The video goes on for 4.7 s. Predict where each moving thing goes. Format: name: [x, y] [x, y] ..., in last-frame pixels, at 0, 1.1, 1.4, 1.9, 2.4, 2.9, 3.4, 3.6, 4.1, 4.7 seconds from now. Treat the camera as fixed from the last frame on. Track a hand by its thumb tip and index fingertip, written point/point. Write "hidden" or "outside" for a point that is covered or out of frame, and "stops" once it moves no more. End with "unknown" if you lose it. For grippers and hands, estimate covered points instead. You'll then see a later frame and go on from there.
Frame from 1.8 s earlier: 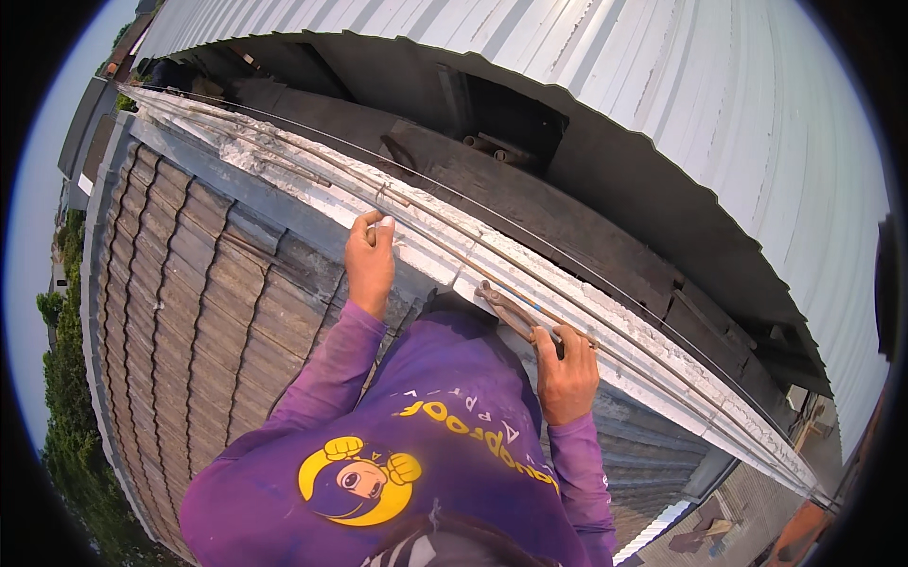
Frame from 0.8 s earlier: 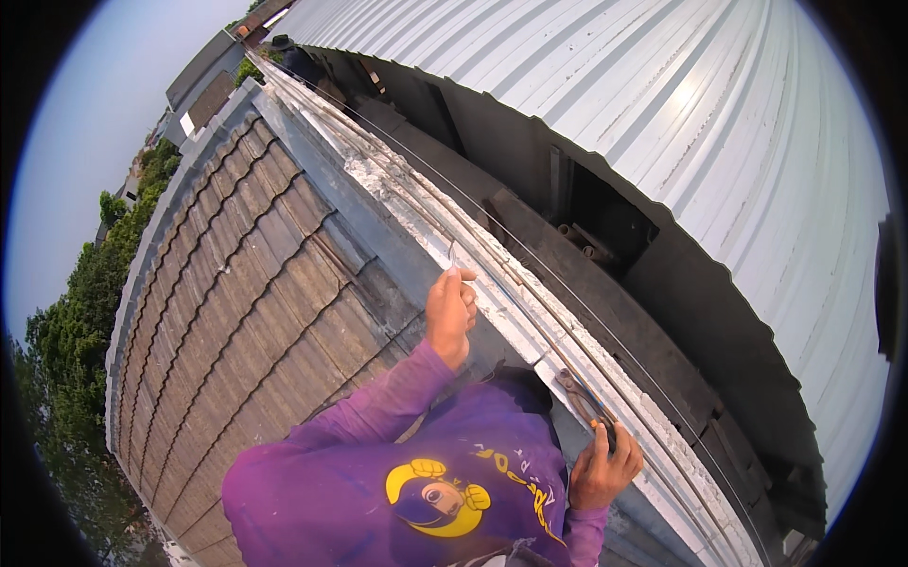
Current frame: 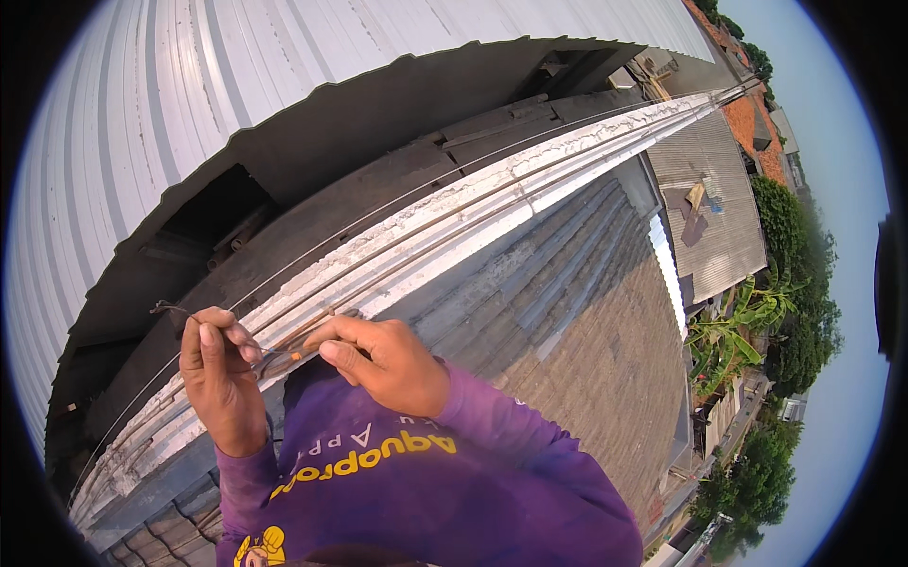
rusty steel pincers: [295, 352] hidden hidden [326, 328] [326, 328] [326, 328] [326, 328] hidden hidden hidden
short thin tie wire: [179, 310] [546, 270] [580, 302] [571, 318] [591, 317] [608, 174] [622, 193] [625, 192] [650, 164] [634, 136]
left hand: [196, 327]/[221, 320] [431, 245]/[430, 219] [433, 229]/[423, 173] [422, 208]/[409, 175] [426, 214]/[409, 197] [429, 223]/[410, 205] [427, 231]/[404, 203] [427, 236]/[402, 204] [442, 238]/[379, 211] [500, 93]/[469, 77]
right hand: [323, 347]/[308, 344] [534, 272]/[509, 270] [569, 306]/[550, 302] [565, 322]/[547, 319] [586, 321]/[572, 317] [611, 183]/[603, 175] [622, 198]/[619, 191] [627, 197]/[624, 185] [652, 166]/[649, 161] [641, 146]/[640, 141]

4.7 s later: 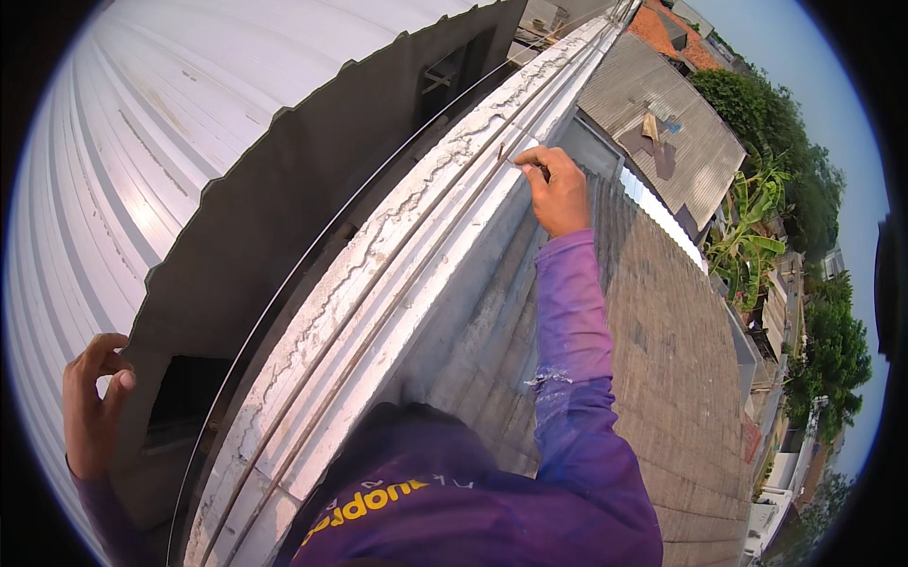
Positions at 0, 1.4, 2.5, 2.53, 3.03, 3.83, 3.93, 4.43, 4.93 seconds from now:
left hand: [143, 381]/[127, 359] [492, 155]/[491, 152] [496, 153]/[493, 151] [495, 155]/[494, 155] [495, 167]/[508, 155] [497, 153]/[499, 152] stops
right hand: [529, 168]/[522, 161] [538, 184]/[539, 179] [525, 168]/[529, 169] [523, 167]/[524, 170] [524, 183]/[508, 169] [511, 161]/[517, 151] [512, 161]/[520, 154] [507, 156]/[513, 162] [506, 156]/[509, 162]

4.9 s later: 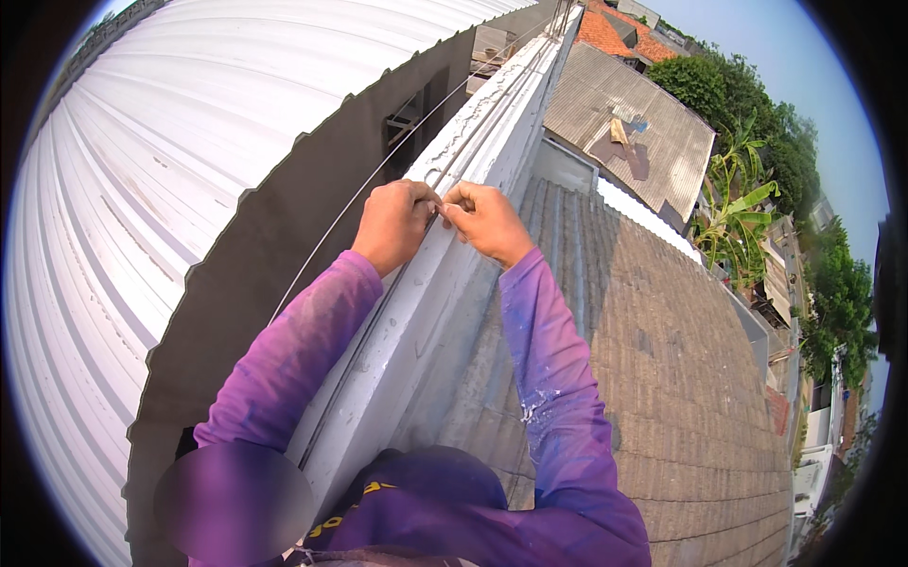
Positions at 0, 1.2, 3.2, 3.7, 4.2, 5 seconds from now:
rusty steel pincers: hidden hidden outside outside hidden [406, 298]
left hand: [426, 208]/[435, 205] [438, 172]/[463, 164] outside outside unknown
right hand: [441, 207]/[446, 212] [461, 229]/[458, 226] unknown

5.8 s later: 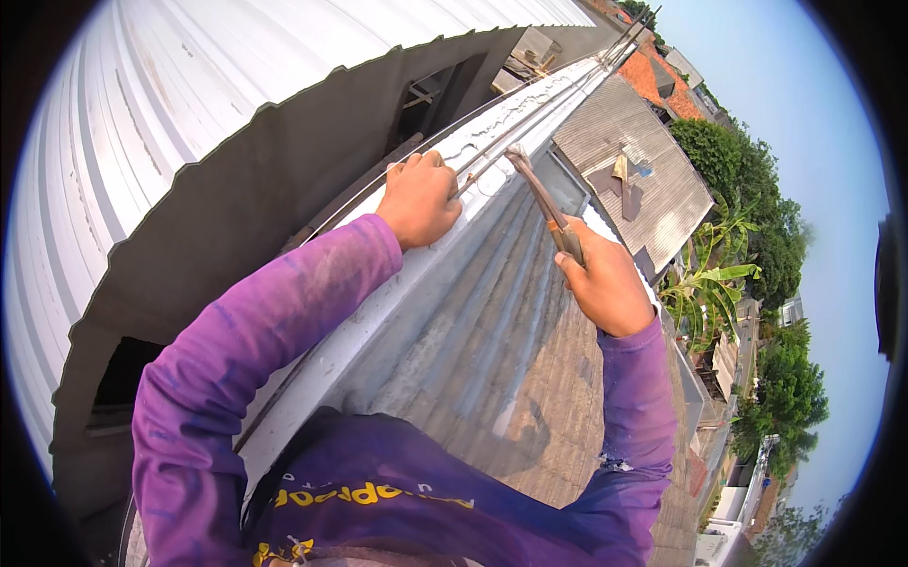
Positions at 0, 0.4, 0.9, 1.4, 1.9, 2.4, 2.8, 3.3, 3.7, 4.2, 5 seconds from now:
rusty steel pincers: [550, 213] [552, 200] [544, 202] [541, 203] [536, 207] [538, 210] [529, 224] [526, 214] [534, 217] [533, 222] [540, 211]
left hand: [451, 205]/[447, 196] [459, 204]/[449, 196] [458, 202]/[452, 196] [459, 202]/[449, 195] [457, 202]/[450, 198] [452, 201]/[446, 193] [451, 202]/[445, 193] [509, 226]/[506, 245] [517, 181]/[553, 200] [526, 187]/[542, 200] [525, 178]/[542, 178]
right hand: [563, 257]/[557, 223] [585, 225]/[574, 181] [575, 222]/[568, 200] [576, 217]/[567, 200] [574, 223]/[563, 207] [573, 227]/[572, 222] [541, 259]/[548, 232] [548, 259]/[540, 229] [561, 265]/[561, 237] [551, 241]/[559, 268] [557, 227]/[561, 221]

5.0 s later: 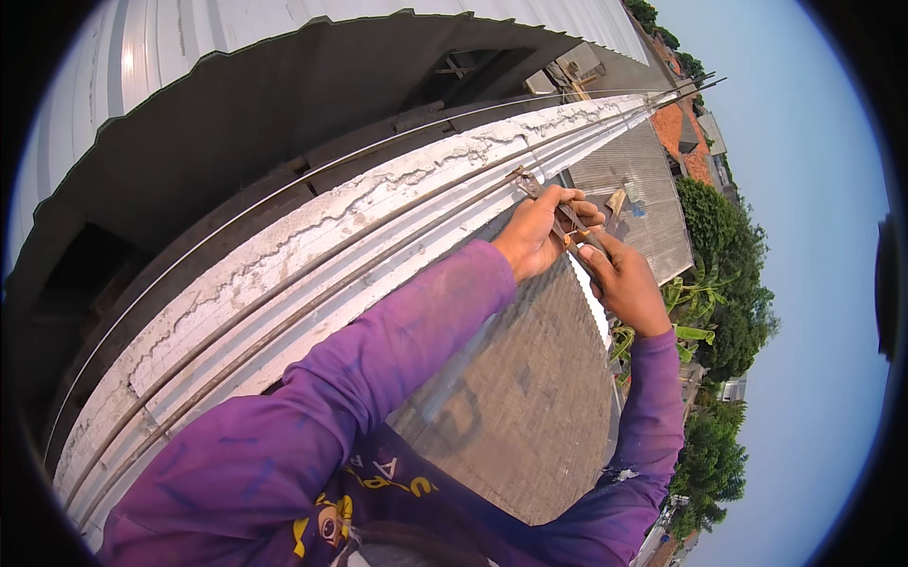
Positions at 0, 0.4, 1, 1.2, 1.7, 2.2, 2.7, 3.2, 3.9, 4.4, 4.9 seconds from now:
rusty steel pincers: [566, 227] [567, 231] [573, 224] [568, 221] [565, 236] [563, 242] [559, 238] [572, 240] [561, 239] stops
left hand: [565, 190]/[580, 196] [556, 209]/[556, 209] [541, 228]/[509, 185] [536, 230]/[505, 178] [532, 216]/[511, 177] [567, 214]/[566, 219] [567, 223]/[556, 227] [569, 220]/[572, 230] [562, 211]/[567, 223] [565, 211]/[572, 220] [559, 198]/[567, 203]
right hand: [582, 249]/[583, 243] [586, 256]/[594, 250] [593, 249]/[602, 244] [584, 251]/[593, 246] [557, 280]/[572, 254] [569, 289]/[571, 286] [572, 272]/[572, 276] [588, 270]/[583, 265] [576, 267]/[575, 262] [579, 263]/[569, 260] [592, 256]/[585, 251]

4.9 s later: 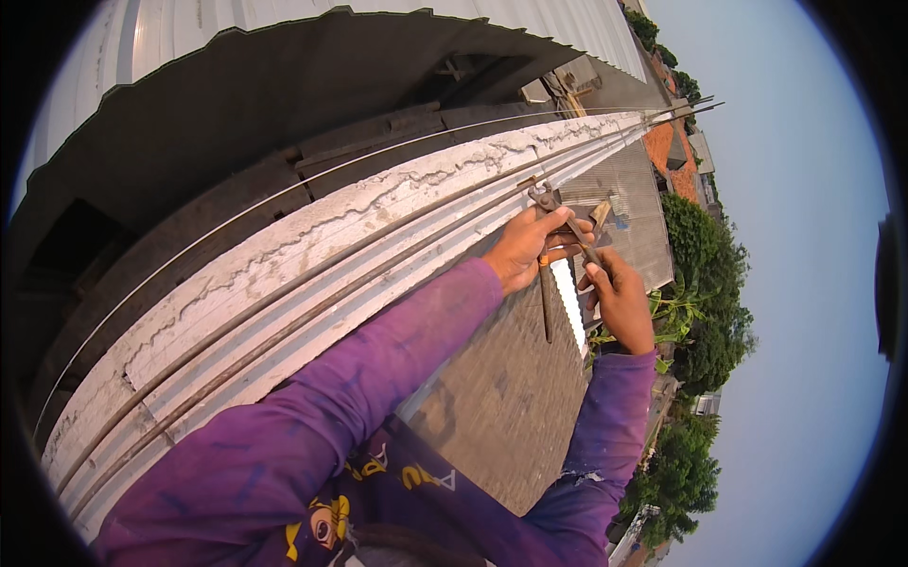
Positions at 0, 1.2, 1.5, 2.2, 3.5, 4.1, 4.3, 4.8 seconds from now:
rusty steel pincers: [562, 248] [561, 248] [564, 256] [560, 247] [563, 249] [578, 263] [566, 275] [569, 260]
right hand: [591, 265]/[584, 260] [557, 282]/[569, 276] [569, 298]/[580, 273] [583, 294]/[589, 260] [563, 286]/[573, 292] [566, 276]/[591, 278] [574, 274]/[565, 288] [575, 286]/[583, 282]

